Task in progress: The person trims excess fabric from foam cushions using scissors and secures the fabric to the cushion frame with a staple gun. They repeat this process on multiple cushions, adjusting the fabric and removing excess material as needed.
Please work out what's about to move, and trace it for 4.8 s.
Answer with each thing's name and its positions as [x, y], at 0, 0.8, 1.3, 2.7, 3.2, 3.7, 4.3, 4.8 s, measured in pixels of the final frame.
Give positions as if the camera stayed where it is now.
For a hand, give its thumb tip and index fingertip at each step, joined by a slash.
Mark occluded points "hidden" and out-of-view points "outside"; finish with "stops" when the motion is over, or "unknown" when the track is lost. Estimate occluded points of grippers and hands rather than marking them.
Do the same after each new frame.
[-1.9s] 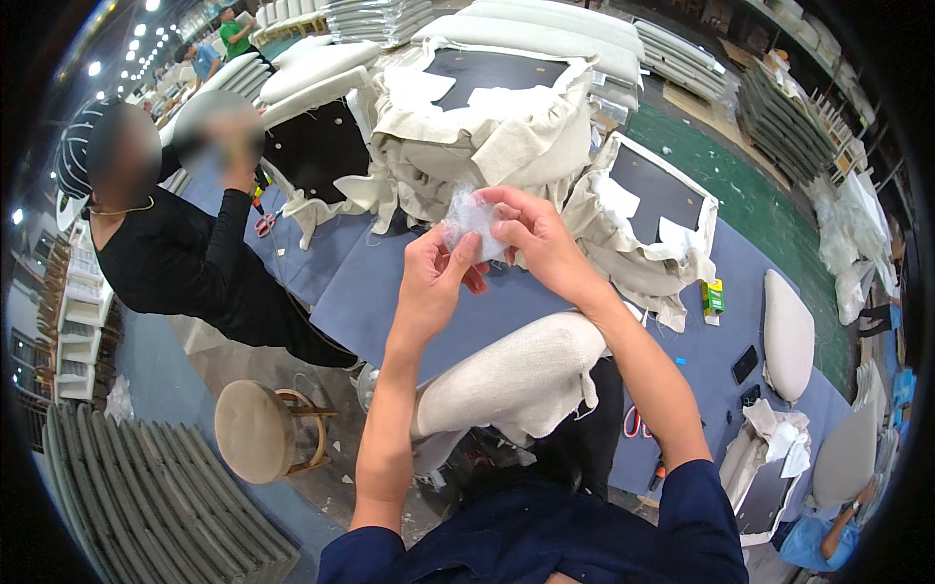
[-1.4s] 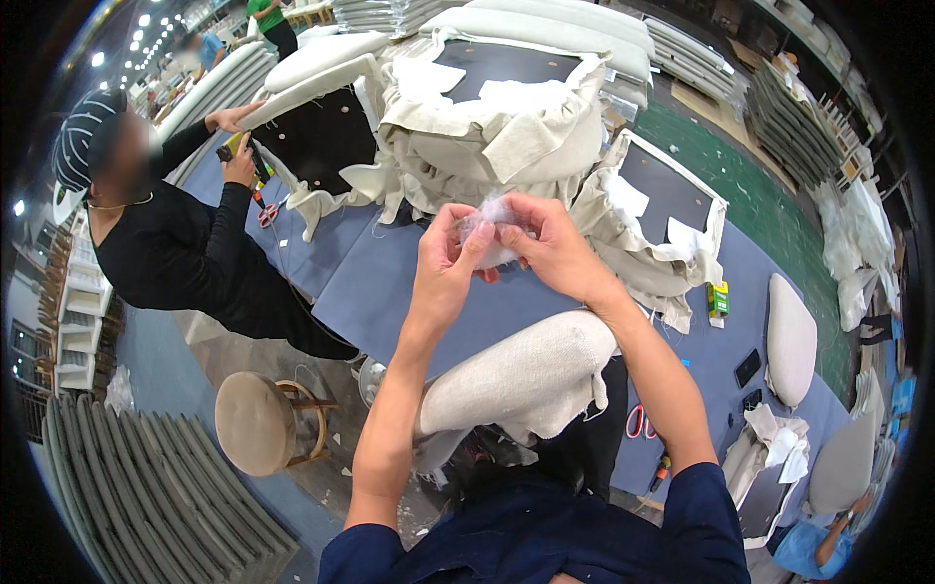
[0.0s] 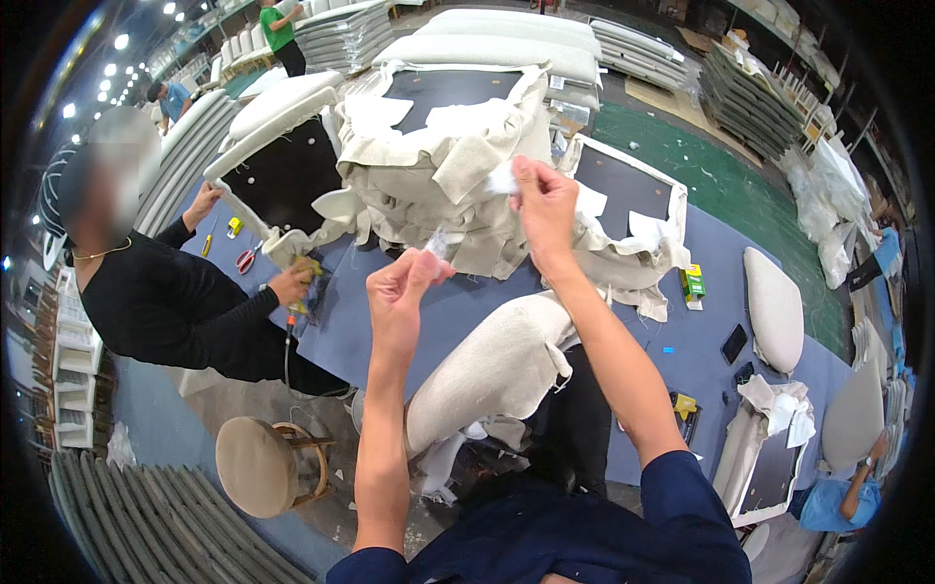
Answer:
beige fabric-covered seat cushion: [489, 372] [450, 376] [457, 364] [536, 309] [529, 319] [513, 333] [529, 332] [558, 363]
wad of white fiber stuffing: [503, 178] [382, 259] [476, 172] hidden hidden hidden hidden hidden
thin metal tucking rod: hidden hidden hidden hidden hidden [532, 335] [532, 372] hidden
left hand: [431, 255]/[441, 282] [465, 410]/[453, 404] [451, 353]/[441, 353] [470, 294]/[459, 295] [503, 283]/[491, 308] [501, 306]/[485, 330] [533, 347]/[517, 364] [578, 397]/[559, 388]
right hand: [511, 158]/[499, 174] [378, 246]/[401, 251] [455, 181]/[457, 173] [633, 364]/[638, 368] [605, 343]/[608, 339] [541, 364]/[545, 359] [528, 390]/[523, 379] [567, 406]/[566, 395]

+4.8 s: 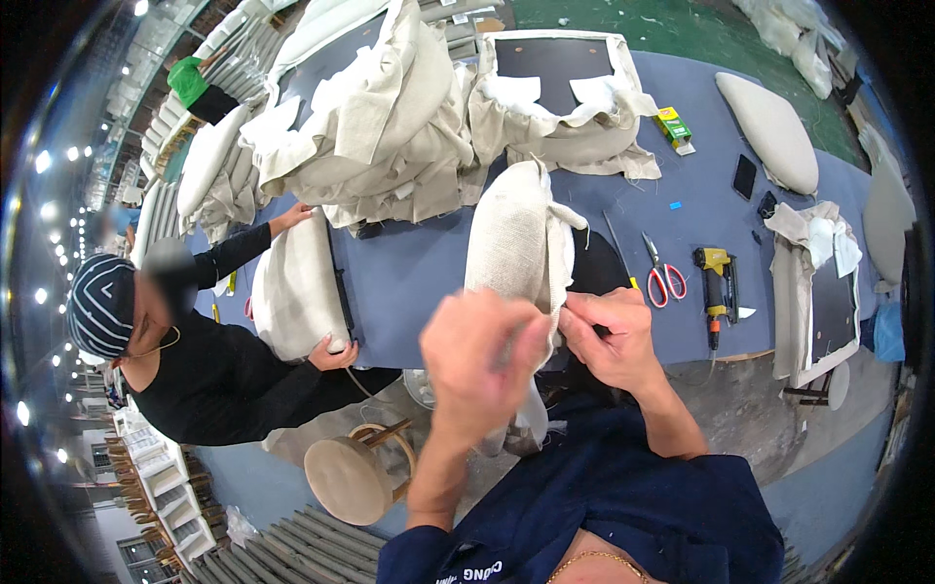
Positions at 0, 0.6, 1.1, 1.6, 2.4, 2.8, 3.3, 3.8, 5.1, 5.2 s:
beige fabric-covered seat cushion: [514, 277] [550, 291] [554, 288] [552, 292] [543, 289] [539, 292] [522, 294] [507, 296] [509, 301] [510, 305]
left hand: [547, 308]/[522, 306] [609, 296]/[623, 245] [622, 291]/[629, 247] [620, 288]/[626, 245] [580, 311]/[590, 254] [583, 323]/[591, 254] [603, 318]/[603, 261] [591, 318]/[591, 265] [588, 360]/[588, 286] [594, 358]/[594, 286]
right hand: [556, 316]/[551, 305] [625, 350]/[615, 334] [638, 354]/[632, 359] [624, 340]/[627, 357] [602, 362]/[622, 372] [611, 374]/[637, 385] [632, 369]/[666, 379] [632, 364]/[651, 370] [649, 370]/[684, 362] [650, 370]/[686, 360]

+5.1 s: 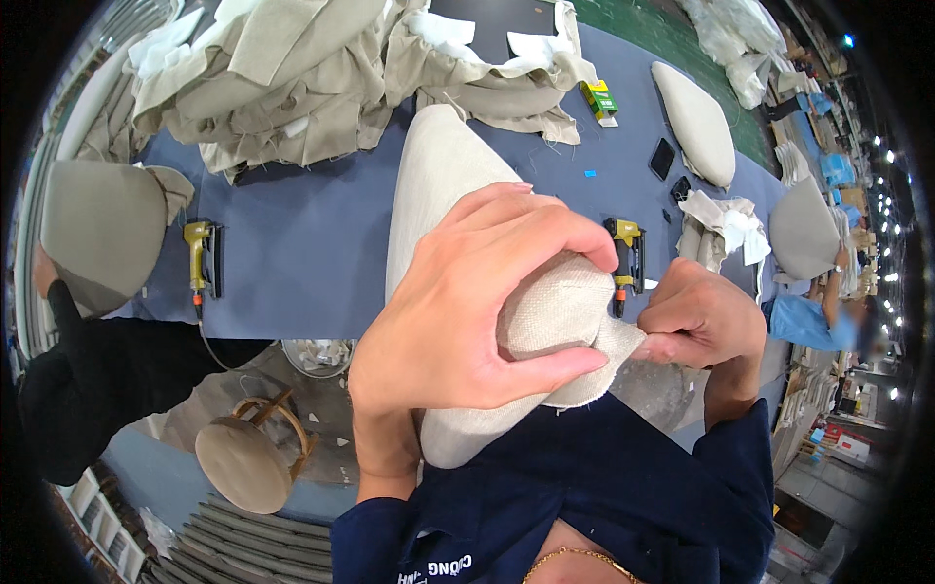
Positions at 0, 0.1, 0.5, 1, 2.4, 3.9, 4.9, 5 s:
beige fabric-covered seat cushion: [475, 277] [475, 282] [466, 287] [473, 285] [346, 444] [403, 352] [348, 350] [364, 341]
wad of white fiber stuffing: hidden hidden hidden hidden hidden [237, 213] [300, 219] [291, 236]
thin metal tucking rod: hidden hidden hidden hidden [604, 225] [216, 145] [409, 94] [357, 140]
left hand: [578, 356]/[598, 269] [586, 353]/[605, 269] [569, 356]/[589, 272] [542, 346]/[561, 251] [432, 479]/[413, 410] [364, 445]/[325, 412] [258, 217]/[259, 214] [257, 218]/[266, 219]
right hand: [630, 361]/[658, 350] [631, 361]/[659, 348] [617, 362]/[659, 344] [559, 373]/[597, 378] [593, 270]/[579, 289] [220, 204]/[244, 209] [321, 173]/[300, 171] [293, 234]/[291, 235]

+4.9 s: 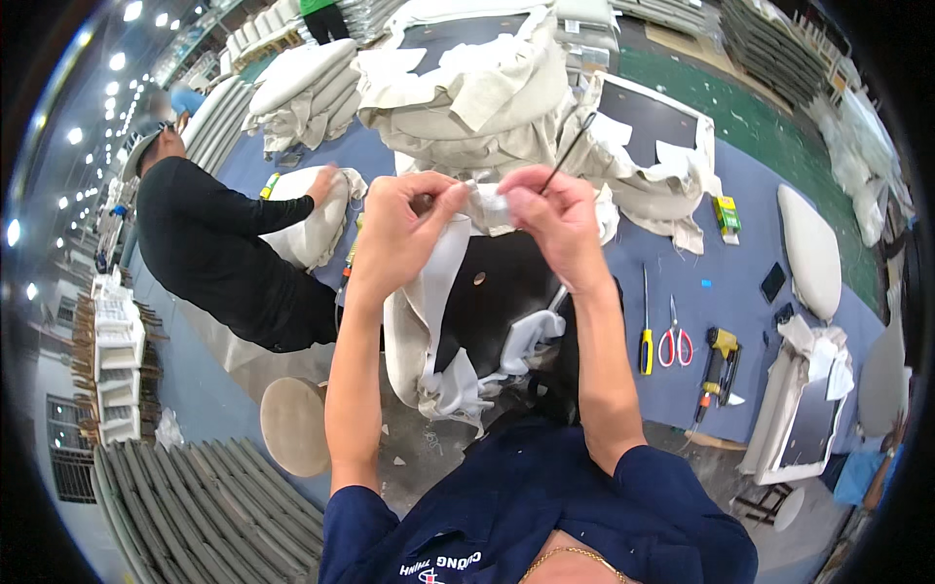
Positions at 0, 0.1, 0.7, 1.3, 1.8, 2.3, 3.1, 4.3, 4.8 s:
beige fabric-covered seat cushion: [482, 299] [496, 296] [486, 283] [488, 277] [499, 269] [548, 286] [563, 292] [583, 301] [594, 306]
thin metal tucking rod: [564, 156] [533, 173] [499, 242] [485, 268] [489, 284] hidden hidden hidden hidden
left hand: [466, 194]/[463, 196] [466, 193]/[467, 200] [443, 234]/[452, 218] [431, 261]/[442, 244] [447, 283]/[463, 262] [516, 341]/[530, 288] [555, 397]/[578, 337] [607, 425]/[637, 369] [631, 424]/[656, 369]
right hand: [511, 182]/[500, 178] [485, 207]/[483, 209] [526, 269]/[519, 250] [498, 280]/[507, 283] [492, 293]/[499, 290] [558, 352]/[571, 343] [601, 401]/[610, 370] [640, 427]/[653, 401] [656, 400]/[660, 386]

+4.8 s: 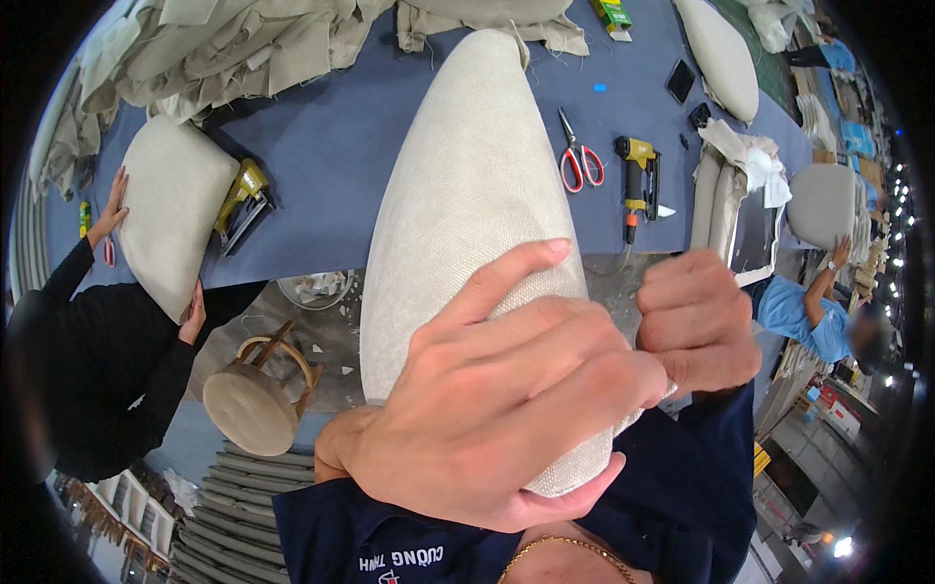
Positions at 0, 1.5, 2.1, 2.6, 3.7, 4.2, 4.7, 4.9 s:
beige fabric-covered seat cushion: [475, 248] [492, 239] [495, 231] [491, 239] [477, 290] [505, 262] [513, 251] [514, 254]
left hand: [598, 441]/[633, 394] [629, 410]/[660, 362] [635, 413]/[677, 341] [631, 419]/[664, 368] [594, 483]/[552, 402] [600, 462]/[621, 414] [619, 439]/[649, 391] [620, 438]/[647, 399]
right hand: [624, 380]/[626, 352] [637, 366]/[650, 322] [657, 376]/[666, 355] [660, 388]/[680, 348] [589, 439]/[632, 411] [624, 413]/[646, 383] [638, 419]/[654, 397] [638, 415]/[658, 397]

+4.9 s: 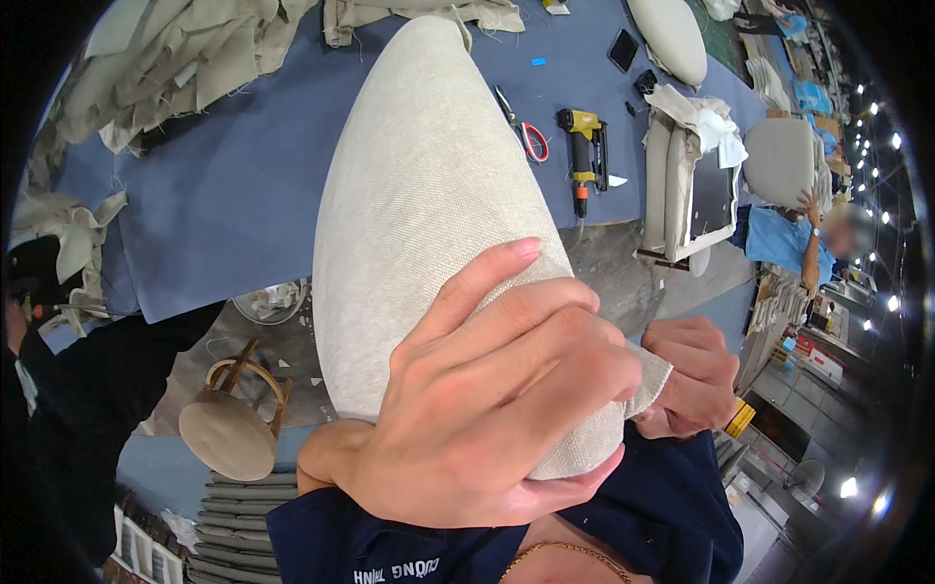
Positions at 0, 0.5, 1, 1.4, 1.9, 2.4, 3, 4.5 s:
beige fabric-covered seat cushion: [441, 241] [400, 266] [143, 406] [139, 437] [172, 387] [226, 435] [242, 366] [298, 376]
thin metal tucking rod: hidden hidden [525, 173] [487, 146] [477, 145] hidden hidden hidden
yellow-handled screwdriver: hidden hidden [491, 163] [491, 163] [491, 163] [491, 163] [491, 163] [719, 128]
left hand: [591, 432]/[614, 392] [559, 442]/[586, 372] [192, 453]/[83, 400] [143, 457]/[96, 399] [114, 289]/[74, 260] [161, 353]/[111, 288] [196, 190]/[139, 139] [432, 408]/[265, 396]
right hand: [609, 402]/[630, 379] [578, 396]/[618, 354] [538, 190]/[541, 180] [504, 168]/[513, 165] [484, 163]/[494, 173] [445, 129]/[457, 141] [514, 95]/[510, 105] [650, 85]/[646, 40]

